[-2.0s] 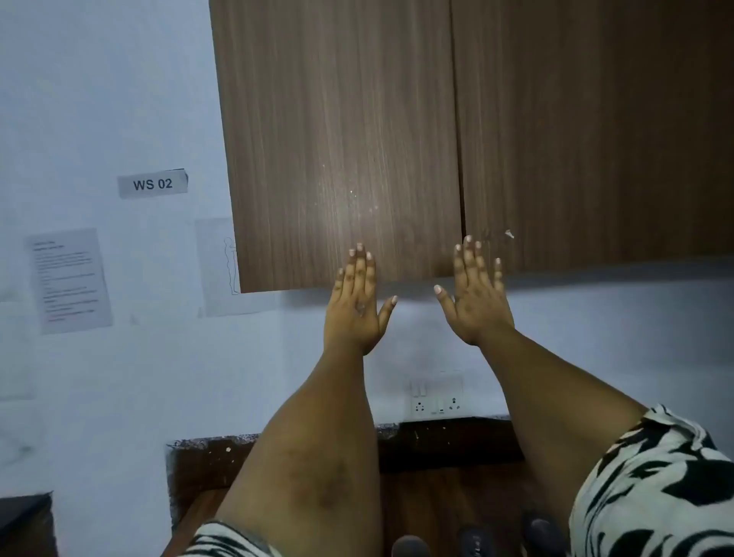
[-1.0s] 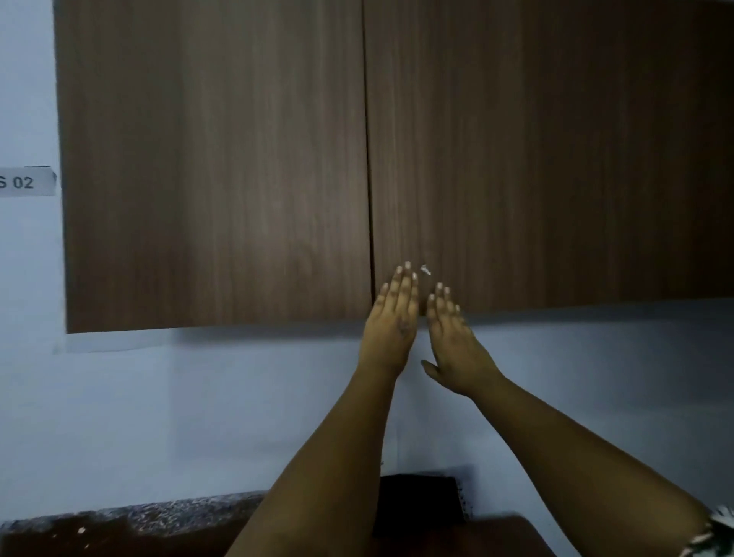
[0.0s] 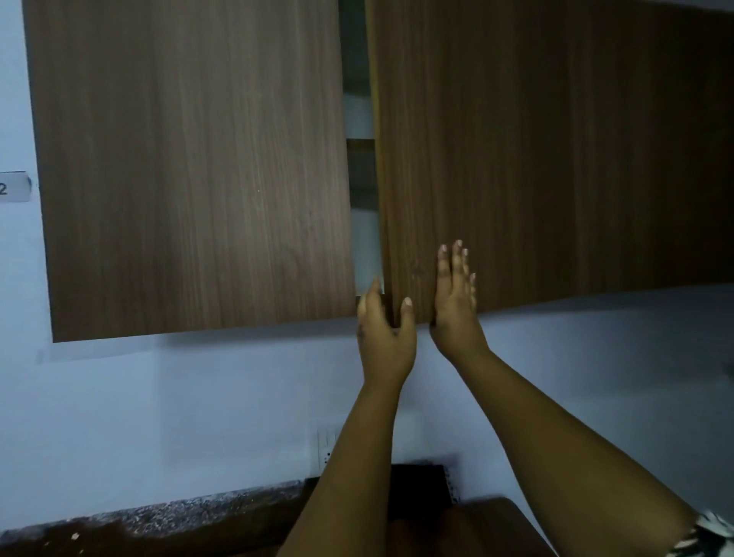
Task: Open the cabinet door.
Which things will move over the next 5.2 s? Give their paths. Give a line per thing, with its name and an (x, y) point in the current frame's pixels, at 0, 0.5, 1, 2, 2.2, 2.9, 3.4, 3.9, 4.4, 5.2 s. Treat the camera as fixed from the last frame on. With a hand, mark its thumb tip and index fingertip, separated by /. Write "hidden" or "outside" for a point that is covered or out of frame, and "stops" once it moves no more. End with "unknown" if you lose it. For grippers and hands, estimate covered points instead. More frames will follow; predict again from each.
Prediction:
wooden cabinet door: (476, 149) (554, 121) (679, 100) outside (598, 154) stops
wooden cabinet door: (195, 161) (195, 161) (195, 161) (195, 161) (195, 161) (195, 161) (207, 169) (205, 184) (145, 123) outside
left hand: (409, 300)/(384, 276) (564, 307)/(567, 276) outside outside outside (358, 318)/(325, 271) (320, 295)/(315, 264) (321, 305)/(310, 265) (256, 343)/(228, 272) unknown
right hand: (437, 310)/(449, 245) (539, 306)/(580, 254) outside outside outside (382, 298)/(395, 264) (331, 251)/(342, 244) (331, 251)/(343, 248) (251, 247)/(293, 227) outside

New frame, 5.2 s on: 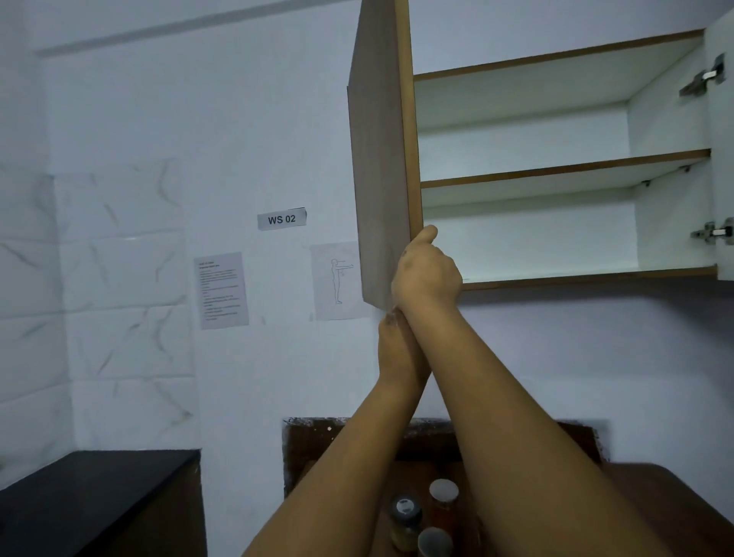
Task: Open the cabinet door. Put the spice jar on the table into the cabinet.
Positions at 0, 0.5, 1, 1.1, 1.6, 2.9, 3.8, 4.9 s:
wooden cabinet door: (385, 155) (357, 165) (335, 173) (336, 182) (334, 279) stops
fennel jar with silver lid: (435, 544) (435, 544) (435, 544) (435, 544) hidden (434, 538) (466, 425) (460, 361)

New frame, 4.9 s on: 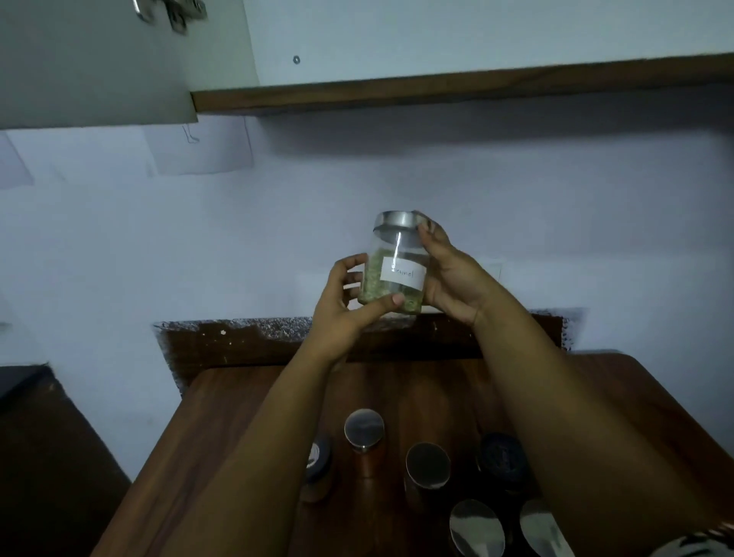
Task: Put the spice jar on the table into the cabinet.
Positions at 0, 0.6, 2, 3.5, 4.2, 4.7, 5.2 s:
fennel jar with silver lid: (397, 263) outside (233, 33) hidden hidden hidden hidden
garam masala jar with gray lid: (317, 467) (317, 467) (317, 467) (317, 467) (314, 471) (318, 400) (354, 353)
left hand: (402, 298)/(373, 259) (334, 11)/outside (266, 94)/(257, 100) (272, 453)/(251, 420) (276, 513)/(250, 464) unknown
right hand: (420, 224)/(405, 220) outside (231, 11)/outside (317, 430)/(332, 374) (294, 489)/(303, 434) (301, 382)/(311, 369) (347, 322)/(348, 326)

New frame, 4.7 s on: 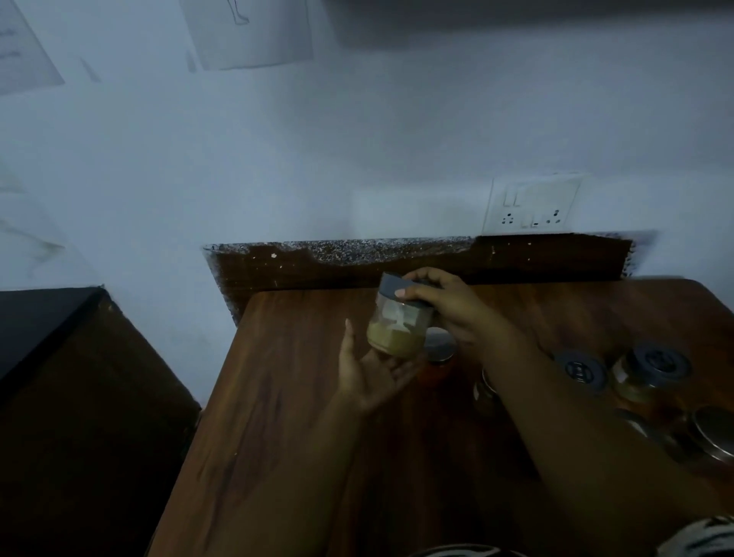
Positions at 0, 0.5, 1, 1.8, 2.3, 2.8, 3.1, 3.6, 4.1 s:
garam masala jar with gray lid: (400, 316) (439, 269) (439, 246) (461, 225) (569, 5) outside outside outside outside
right hand: (395, 296)/(401, 284) (445, 234)/(435, 241) (470, 211)/(431, 230) (493, 194)/(470, 190) outside outside outside outside outside

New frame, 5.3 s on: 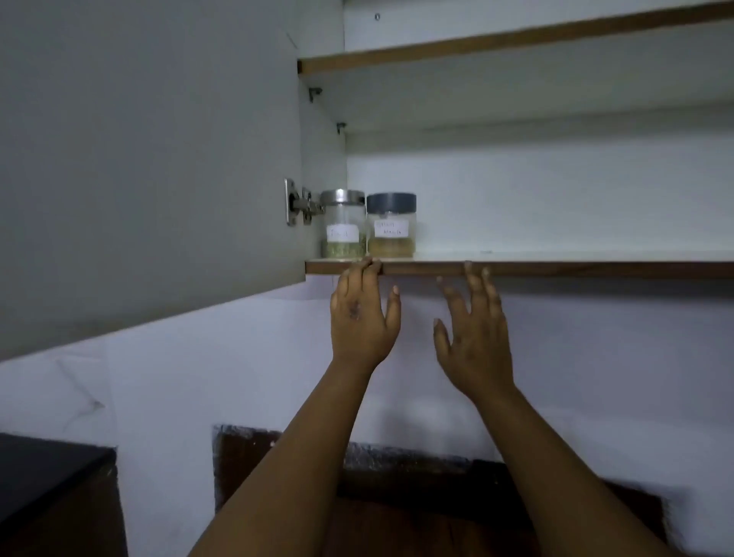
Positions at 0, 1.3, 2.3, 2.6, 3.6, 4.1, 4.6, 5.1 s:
cinnamon jar with silver lid: hidden outside outside outside (459, 533) (474, 439) (474, 228) (462, 221)
left hand: (390, 289)/(378, 270) outside outside outside outside/(445, 542) (487, 493)/(451, 422) (488, 270)/(444, 205) (410, 269)/(408, 267)
right hand: (441, 322)/(445, 281) outside outside (469, 535)/(470, 542) outside/(471, 502) (498, 508)/(496, 400) (498, 294)/(516, 173) (462, 252)/(487, 191)

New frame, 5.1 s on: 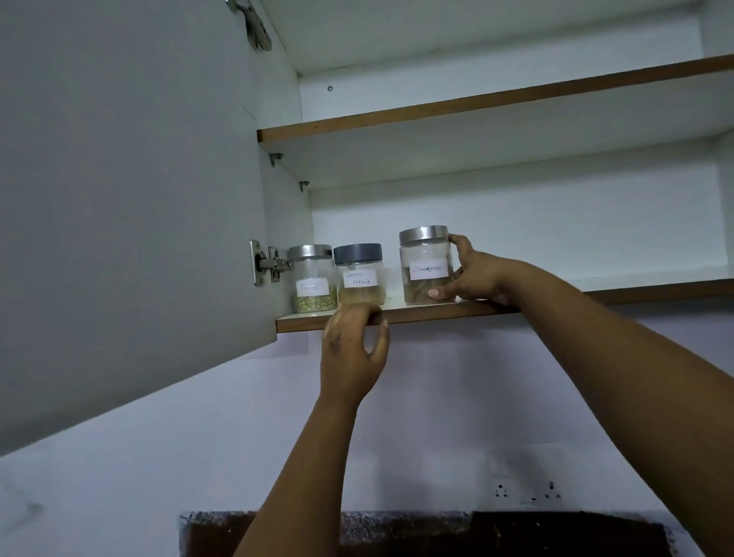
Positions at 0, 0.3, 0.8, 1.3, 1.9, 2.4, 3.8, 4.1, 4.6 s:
cinnamon jar with silver lid: (427, 265) (414, 270) stops
red chilli powder jar with silver lid: outside outside outside outside outside outside outside outside (413, 555)
left hand: (382, 319)/(380, 317) (377, 316)/(377, 318) (387, 331)/(376, 322) (388, 338)/(375, 322) outside/(355, 511) outside outside outside/(387, 556) outside/(397, 526)
right hand: (430, 297)/(446, 236) (409, 295)/(433, 252) (404, 295)/(428, 264) (415, 291)/(440, 287) outside outside (376, 533)/(380, 526) (402, 519)/(400, 509) outside/(432, 510)

